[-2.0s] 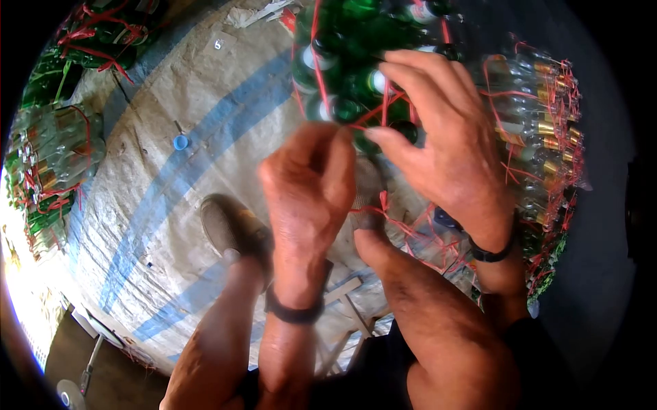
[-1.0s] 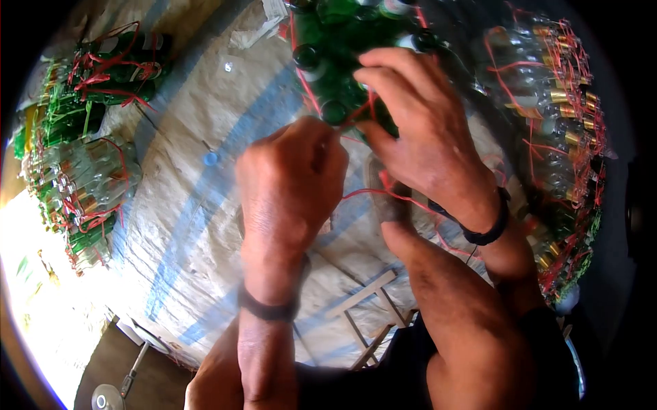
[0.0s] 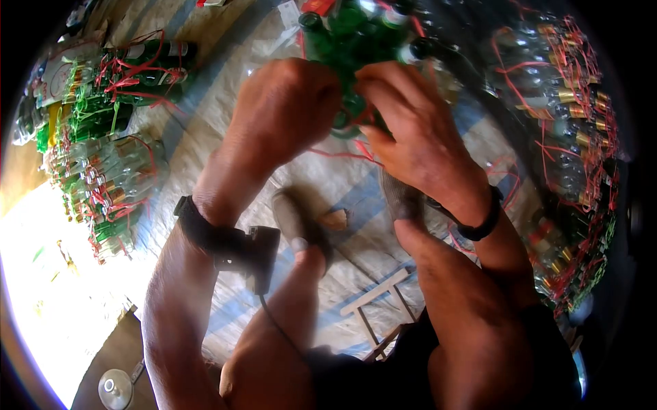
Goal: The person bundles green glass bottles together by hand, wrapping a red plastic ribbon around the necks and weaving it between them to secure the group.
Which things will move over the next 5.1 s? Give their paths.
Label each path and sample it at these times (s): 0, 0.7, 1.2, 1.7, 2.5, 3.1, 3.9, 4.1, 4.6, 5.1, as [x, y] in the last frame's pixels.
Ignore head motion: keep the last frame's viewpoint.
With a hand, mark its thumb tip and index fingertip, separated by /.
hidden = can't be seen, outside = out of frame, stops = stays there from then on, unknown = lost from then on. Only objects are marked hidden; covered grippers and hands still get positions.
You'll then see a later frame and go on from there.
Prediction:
bundle of green glass bottles: [363, 47] [359, 67] [352, 71] [351, 68] [361, 67] stops
red plastic ribbon: [344, 133] [334, 122] [322, 118] [338, 111] [335, 105] [338, 105] [347, 102] [352, 100] [358, 98] [352, 96]
left hand: [330, 89]/[323, 89] [326, 106]/[323, 100] [311, 120]/[316, 121] [322, 110]/[326, 106] [333, 93]/[336, 104] [333, 94]/[339, 105] [336, 95]/[344, 96] stops
right hand: [378, 113]/[370, 93] [380, 119]/[361, 90] [378, 121]/[356, 87] [361, 90]/[342, 80] [357, 93]/[342, 95] [348, 96]/[336, 98] [378, 87]/[383, 80] [385, 80]/[390, 79] [402, 72]/[396, 65] [392, 61]/[388, 55]

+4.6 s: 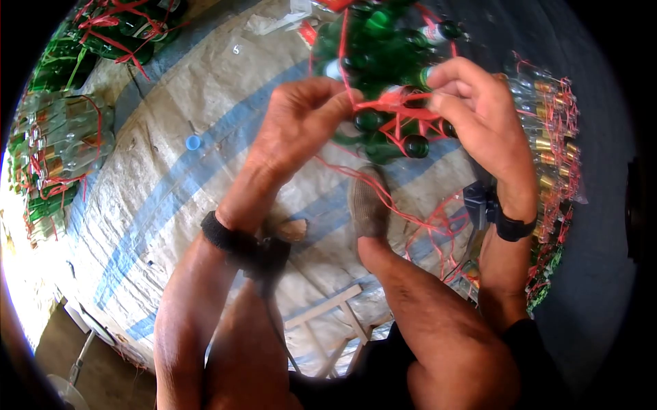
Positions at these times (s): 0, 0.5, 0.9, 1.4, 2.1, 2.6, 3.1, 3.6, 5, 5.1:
bundle of green glass bottles: [382, 74] [382, 74] [382, 74] [382, 74] [393, 74] [391, 77] [389, 83] [379, 86] [372, 85] [371, 83]
red plastic ribbon: [380, 105] [373, 101] [367, 103] [350, 103] [352, 89] [349, 92] [349, 105] [358, 140] [348, 140] [348, 137]
left hand: [356, 95]/[359, 101] [355, 96]/[359, 103] [342, 103]/[345, 103] [337, 98]/[331, 93] [334, 79]/[346, 41] [331, 75]/[348, 45] [333, 96]/[347, 66] [354, 156]/[365, 123] [346, 149]/[353, 119] [346, 146]/[354, 116]
right hand: [436, 93]/[432, 85] [428, 79]/[425, 72] [425, 79]/[415, 75] [412, 134]/[429, 112] [398, 152]/[413, 132] [396, 151]/[412, 131] [420, 152]/[430, 129] [452, 148]/[451, 123] [397, 149]/[405, 118] [398, 147]/[406, 119]

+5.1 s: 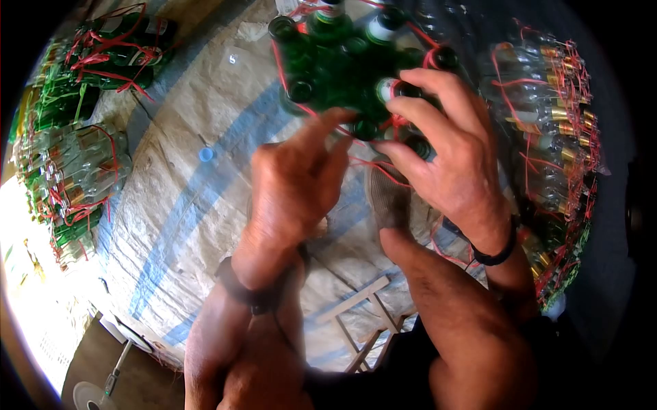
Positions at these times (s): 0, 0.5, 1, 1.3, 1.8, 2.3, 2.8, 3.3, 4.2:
red plastic ribbon: [344, 133] [345, 134] [372, 151] [385, 148] [377, 145] [390, 122] [360, 149] [350, 167] [344, 142]
left hand: [343, 143]/[346, 111] [342, 146]/[343, 110] [352, 135]/[372, 104] [368, 125]/[391, 109] [345, 123]/[346, 116] [376, 89]/[368, 84] [342, 88]/[335, 86] [330, 110]/[333, 103] [320, 130]/[343, 109]
right hand: [397, 135]/[399, 106] [396, 132]/[395, 106] [399, 130]/[396, 99] [397, 131]/[403, 92] [400, 122]/[408, 90] [400, 119]/[410, 84] [398, 131]/[400, 91] [399, 133]/[396, 109] [398, 135]/[387, 126]

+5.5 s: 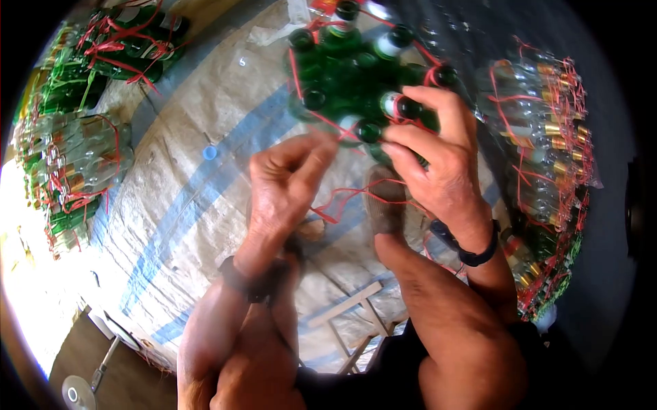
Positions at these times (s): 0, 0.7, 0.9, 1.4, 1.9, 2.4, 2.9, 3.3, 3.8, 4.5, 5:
red plastic ribbon: [341, 135] [349, 134] [353, 137] [343, 128] [337, 126] [339, 118] [346, 114] [357, 120] [361, 116] [354, 114] [351, 115]
left hand: [328, 145]/[326, 135] [334, 138]/[341, 133] [337, 137]/[343, 134] [339, 128]/[341, 129] [339, 120]/[339, 126] [333, 113]/[336, 125] [334, 115]/[338, 129] [337, 109]/[348, 118] [341, 115]/[349, 120] stops
right hand: [395, 144]/[395, 132] [399, 130]/[397, 111] [400, 115]/[371, 97] [379, 111]/[348, 120] [381, 113]/[341, 117] [385, 115]/[351, 109] [382, 105]/[379, 100] [395, 88]/[404, 84] [398, 58]/[407, 51] [370, 33]/[373, 26] [360, 40]/[367, 34]

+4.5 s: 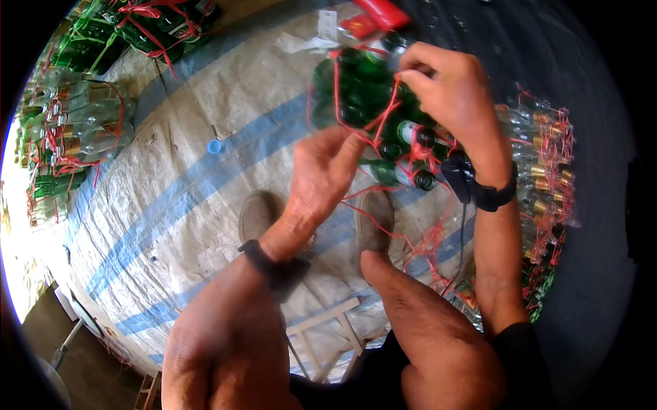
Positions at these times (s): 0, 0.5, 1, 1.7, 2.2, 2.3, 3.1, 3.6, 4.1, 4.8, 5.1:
red plastic ribbon: [376, 135] [372, 136] [364, 126] [350, 133] [339, 135] [337, 135] [366, 122] [355, 124] [342, 118] [331, 107] [331, 120]
left hand: [362, 132]/[369, 140] [363, 133]/[368, 140] [341, 140]/[342, 144] [340, 141]/[338, 140] [326, 145]/[326, 142] [323, 147]/[324, 142] [355, 97]/[355, 91] [341, 90]/[337, 87] [336, 94]/[330, 85] [336, 92]/[336, 99] [340, 111]/[342, 117]
right hand: [406, 68]/[410, 62] [395, 71]/[401, 67] [403, 73]/[404, 73] [368, 140]/[398, 80] [371, 127]/[401, 78] [371, 127]/[399, 78] [374, 128]/[396, 80] [376, 130]/[397, 81] [379, 139]/[404, 88] [401, 176]/[419, 158] [422, 168]/[436, 157]

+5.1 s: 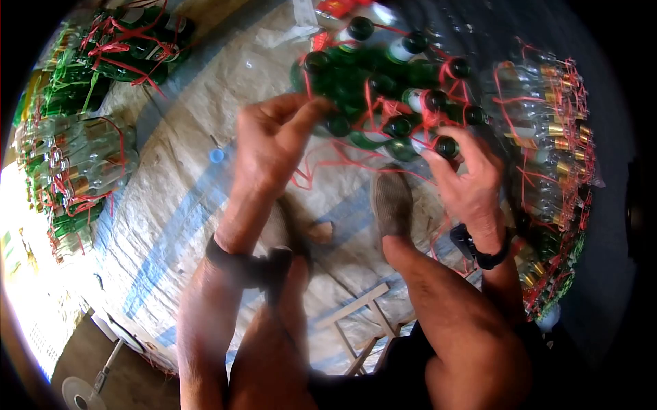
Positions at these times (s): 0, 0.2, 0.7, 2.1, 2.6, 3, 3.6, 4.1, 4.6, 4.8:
red plastic ribbon: [316, 111] [324, 125] [376, 162] [370, 167] [367, 166] [357, 163] [346, 160] [349, 154] [362, 159] [368, 161]
left hand: [323, 100]/[328, 105] [326, 119]/[329, 122] [371, 165]/[374, 174] [361, 167]/[366, 156] [360, 168]/[365, 159] [354, 160]/[358, 156] [344, 147]/[349, 160] [344, 148]/[346, 161] [354, 152]/[355, 166] [357, 146]/[359, 171]
right hand: [427, 145]/[439, 131] [436, 139]/[445, 119] [458, 108]/[455, 80] [457, 109]/[450, 77] [467, 114]/[452, 80] [391, 148]/[366, 141] [376, 148]/[354, 155] [382, 147]/[362, 147] [396, 150]/[371, 142] [398, 141]/[388, 128]

